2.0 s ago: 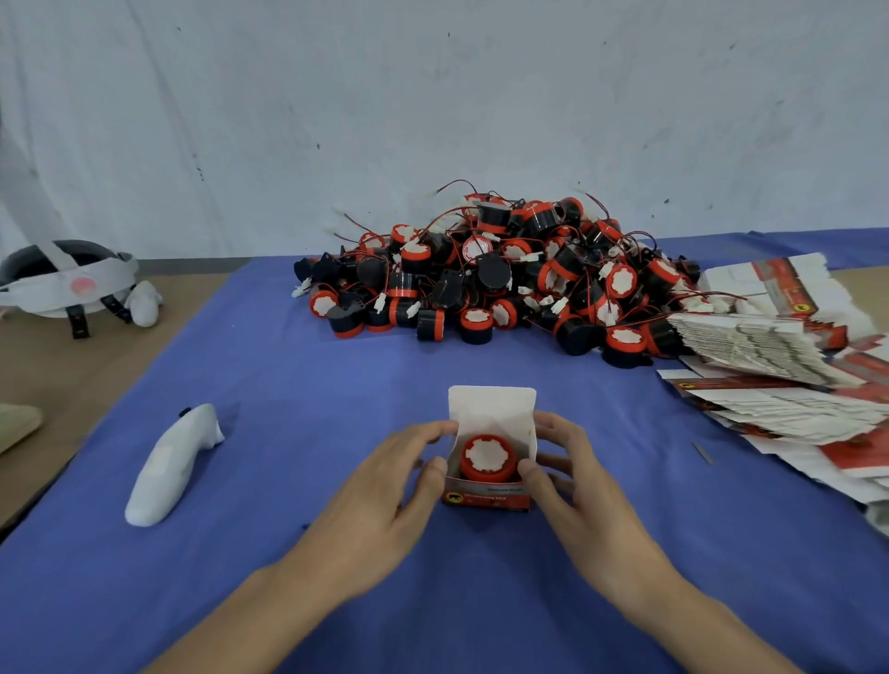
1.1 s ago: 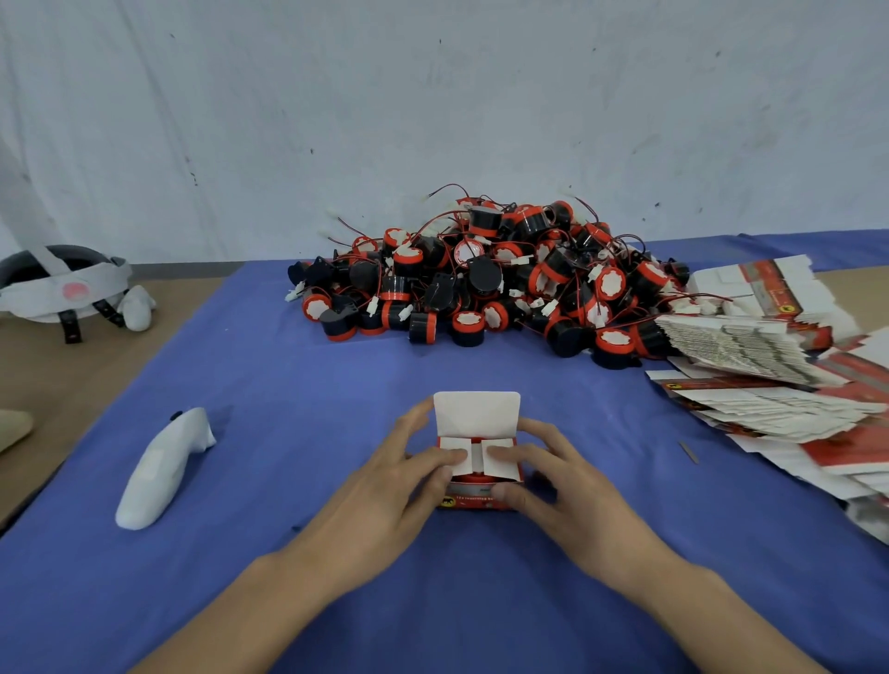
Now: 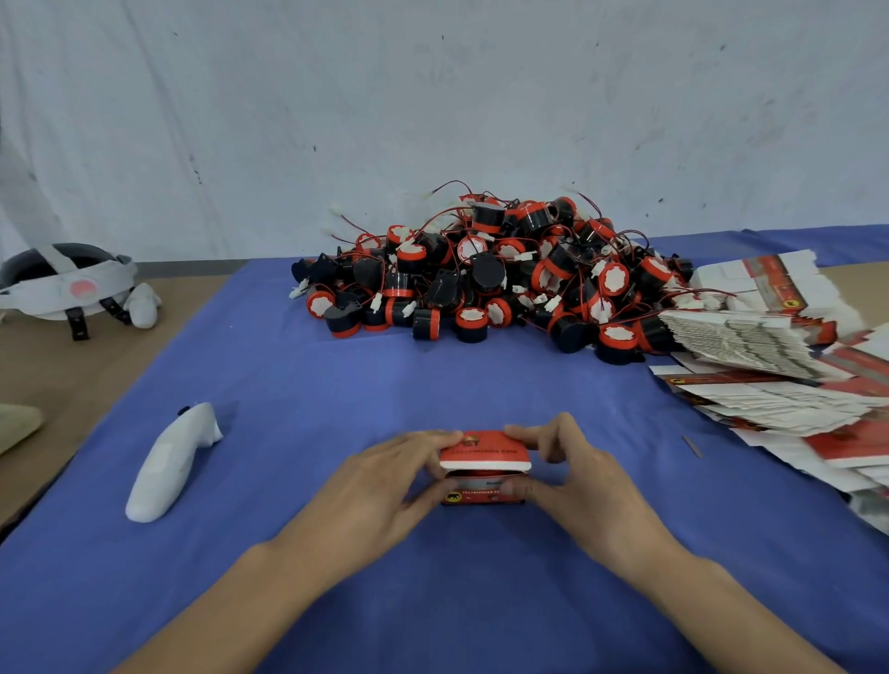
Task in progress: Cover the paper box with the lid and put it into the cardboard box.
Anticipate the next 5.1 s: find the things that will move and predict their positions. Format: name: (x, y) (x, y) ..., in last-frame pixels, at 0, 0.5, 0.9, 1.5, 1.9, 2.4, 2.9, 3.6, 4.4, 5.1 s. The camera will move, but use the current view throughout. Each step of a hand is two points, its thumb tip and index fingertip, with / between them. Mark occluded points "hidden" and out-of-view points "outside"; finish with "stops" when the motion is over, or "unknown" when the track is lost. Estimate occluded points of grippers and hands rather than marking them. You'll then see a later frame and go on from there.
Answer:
left hand: (454, 482)/(459, 458) (468, 490)/(469, 464) (469, 491)/(473, 443) (466, 491)/(483, 454) (465, 485)/(483, 463) (469, 481)/(490, 443) (466, 483)/(476, 431) (467, 483)/(469, 454) (462, 476)/(488, 442) (455, 494)/(490, 456)
right hand: (502, 485)/(535, 462) (500, 506)/(504, 466) (504, 489)/(507, 467) (501, 492)/(493, 465) (501, 483)/(502, 470) (502, 481)/(489, 445) (506, 481)/(486, 437) (497, 498)/(489, 448) (515, 469)/(484, 443) (516, 497)/(480, 453)

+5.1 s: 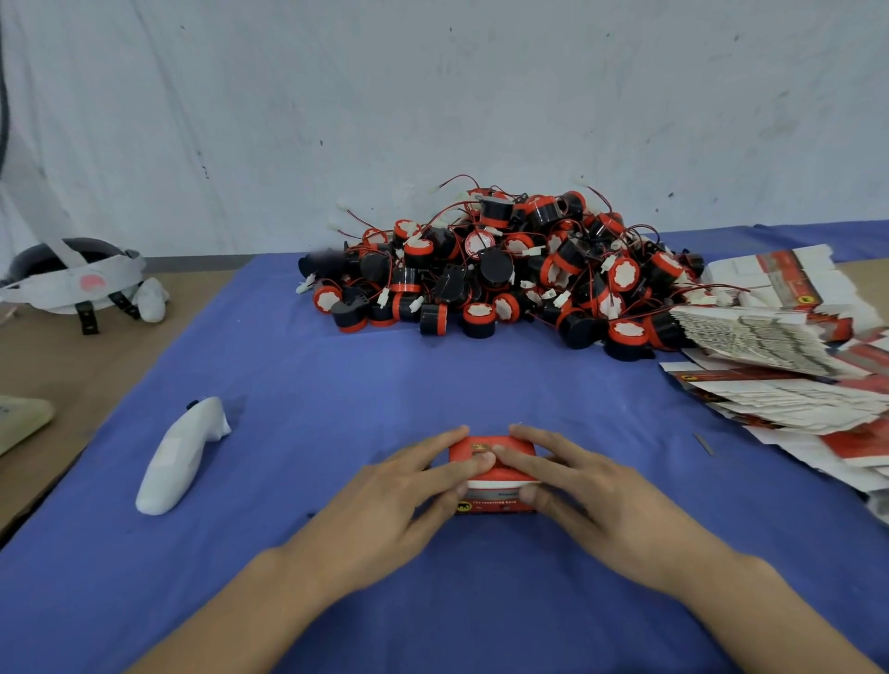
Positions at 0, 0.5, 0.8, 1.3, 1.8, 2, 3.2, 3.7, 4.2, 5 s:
red and white paper box: (495, 474) (494, 474) (492, 473) (503, 476) (491, 465) (489, 428) (489, 429) hidden hidden hidden
left hand: (465, 490)/(500, 451) (467, 497)/(492, 462) (459, 507)/(493, 472) (468, 515)/(485, 474) (474, 450)/(478, 460) (479, 423)/(473, 402) (430, 396)/(467, 393) unknown
right hand: (526, 493)/(490, 449) (528, 499)/(492, 462) (517, 496)/(504, 484) (516, 489)/(514, 478) (506, 444)/(493, 456) (500, 406)/(498, 390) (511, 395)/(501, 391) unknown

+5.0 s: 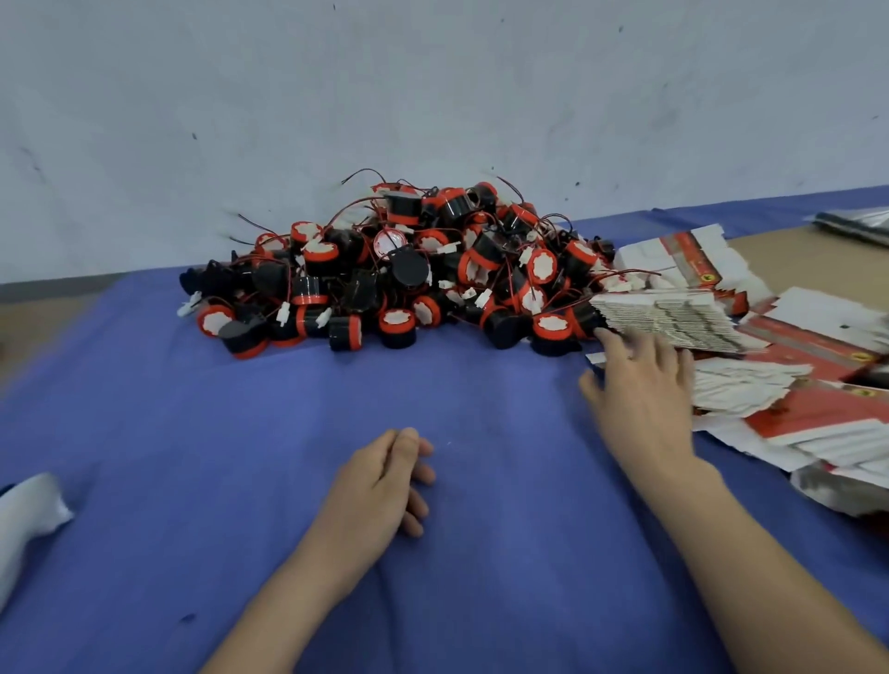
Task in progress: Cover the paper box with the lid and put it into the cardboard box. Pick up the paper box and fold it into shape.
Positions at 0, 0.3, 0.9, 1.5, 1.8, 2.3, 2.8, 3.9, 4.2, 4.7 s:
red and white paper box: hidden hidden hidden (411, 420) (419, 402) (426, 397) (396, 409) (363, 452) stops
left hand: (406, 432)/(430, 455) (407, 430)/(433, 455) (408, 430)/(436, 459) (429, 429)/(442, 416) (373, 399)/(386, 384) (397, 403)/(412, 373) (417, 446)/(431, 356) (370, 424)/(339, 379) (366, 426)/(339, 383) (370, 431)/(344, 379)
right hand: (596, 377)/(607, 337) (631, 382)/(638, 372) (672, 335)/(669, 357) (414, 394)/(421, 389) (483, 329)/(479, 312) (434, 357)/(459, 331) (389, 399)/(446, 307) (385, 414)/(363, 364) (381, 428)/(360, 378) (390, 414)/(362, 395)

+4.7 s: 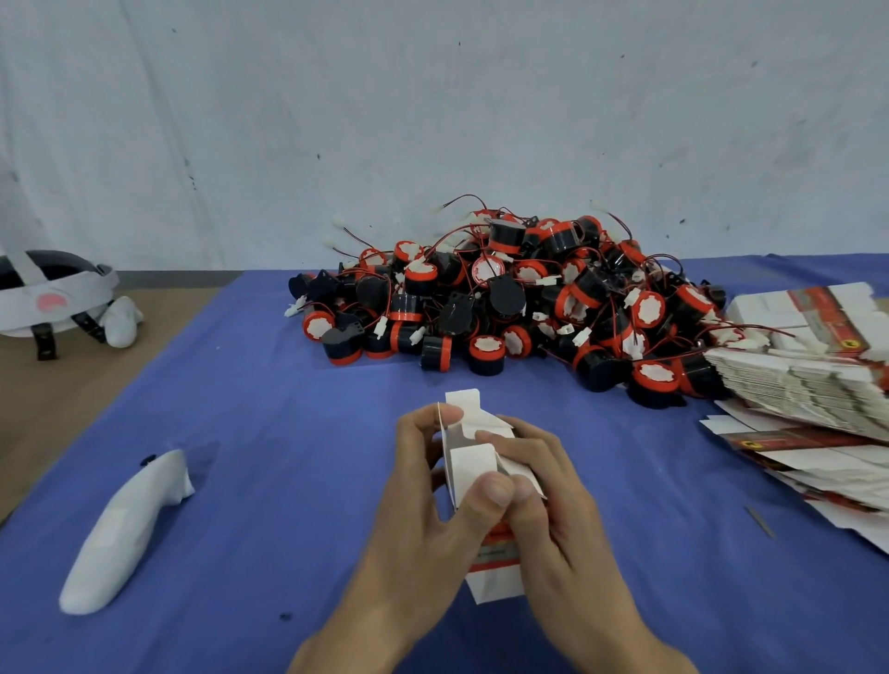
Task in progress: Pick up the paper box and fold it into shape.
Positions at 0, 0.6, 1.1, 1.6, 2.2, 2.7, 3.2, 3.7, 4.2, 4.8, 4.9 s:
red and white paper box: (486, 497) (512, 466) (535, 466) (527, 482) (514, 508) (513, 516) (526, 496) (522, 497) (509, 498) stops
left hand: (512, 480)/(469, 414) (515, 456)/(496, 391) (524, 469)/(481, 385) (527, 481)/(510, 397) (492, 489)/(503, 471) (483, 515)/(502, 485) (500, 460)/(505, 405) (520, 478)/(504, 418) (518, 493)/(519, 436) (508, 492)/(512, 436) (507, 492)/(514, 438)
right hand: (517, 459)/(477, 429) (538, 452)/(510, 399) (558, 452)/(530, 417) (559, 454)/(517, 443) (497, 515)/(506, 432) (495, 521)/(491, 461) (514, 500)/(505, 450) (499, 515)/(511, 416) (482, 545)/(498, 426) stops

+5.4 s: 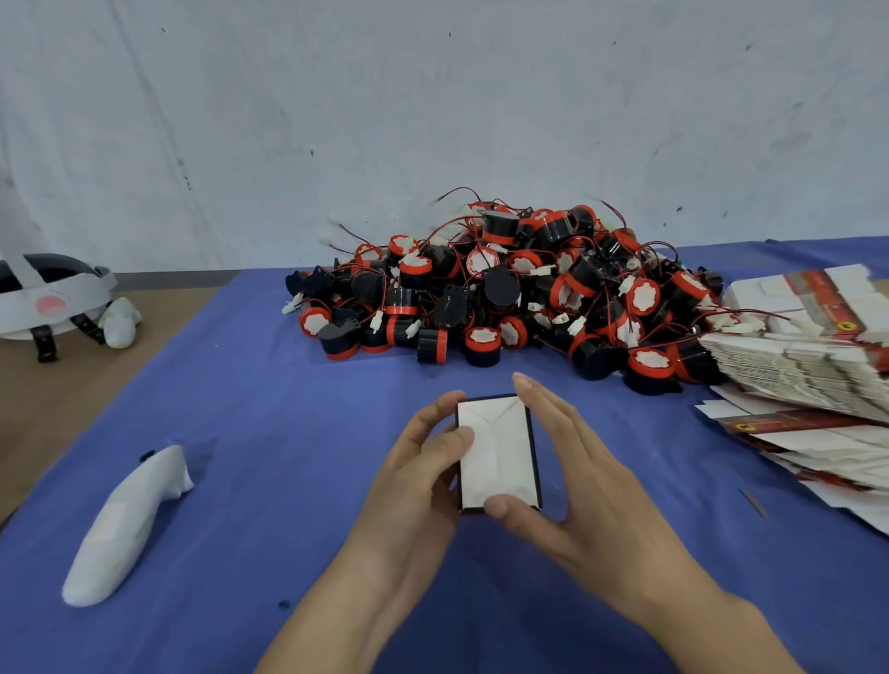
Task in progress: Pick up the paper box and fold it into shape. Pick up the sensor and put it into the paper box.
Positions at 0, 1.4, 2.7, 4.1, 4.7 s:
red and white paper box: (497, 454) (452, 441) (507, 446) (468, 439) (468, 439)
round black and red sensor: (650, 370) (650, 370) (650, 370) (647, 371) (668, 383)
left hand: (474, 440)/(477, 395) (498, 472)/(510, 469) (527, 478)/(526, 451) (408, 420)/(419, 402) (460, 460)/(471, 418)
right hand: (488, 513)/(514, 378) (506, 448)/(491, 414) (560, 439)/(556, 403) (619, 372)/(647, 355) (706, 359)/(655, 336)

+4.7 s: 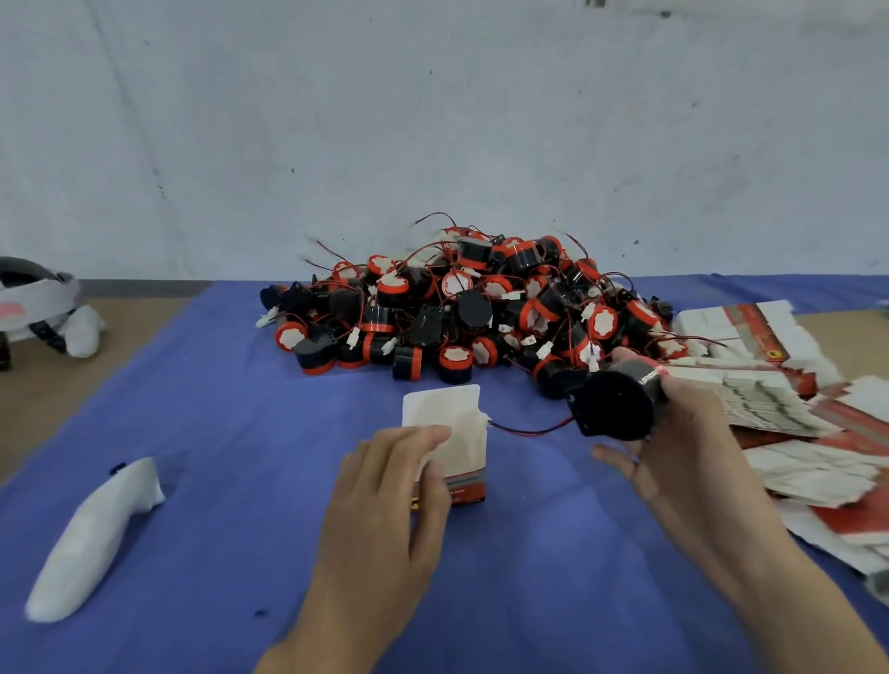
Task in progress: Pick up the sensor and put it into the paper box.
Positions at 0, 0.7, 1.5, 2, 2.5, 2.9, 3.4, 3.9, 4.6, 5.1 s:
red and white paper box: (449, 449) (449, 449) (449, 449) (449, 449) (449, 449) (449, 449) (449, 449) (449, 449) (437, 451) (433, 466)
round black and red sensor: (618, 400) (524, 474) (496, 538) (483, 540) (479, 556) (474, 556) (476, 558) (472, 557) (376, 471) (377, 472)
left hand: (437, 469)/(447, 431) (463, 477)/(465, 431) (407, 544)/(421, 520) (492, 631)/(493, 631) (509, 586)/(482, 537) (507, 595)/(482, 536) (512, 606)/(488, 541) (509, 597)/(493, 532) (387, 456)/(370, 425) (380, 445)/(373, 428)
right hand: (651, 380)/(609, 360) (548, 464)/(491, 408) (485, 568)/(472, 497) (480, 582)/(467, 498) (495, 528)/(463, 503) (522, 569)/(493, 507) (516, 569)/(487, 516) (507, 531)/(484, 495) (443, 493)/(450, 414) (432, 513)/(445, 424)

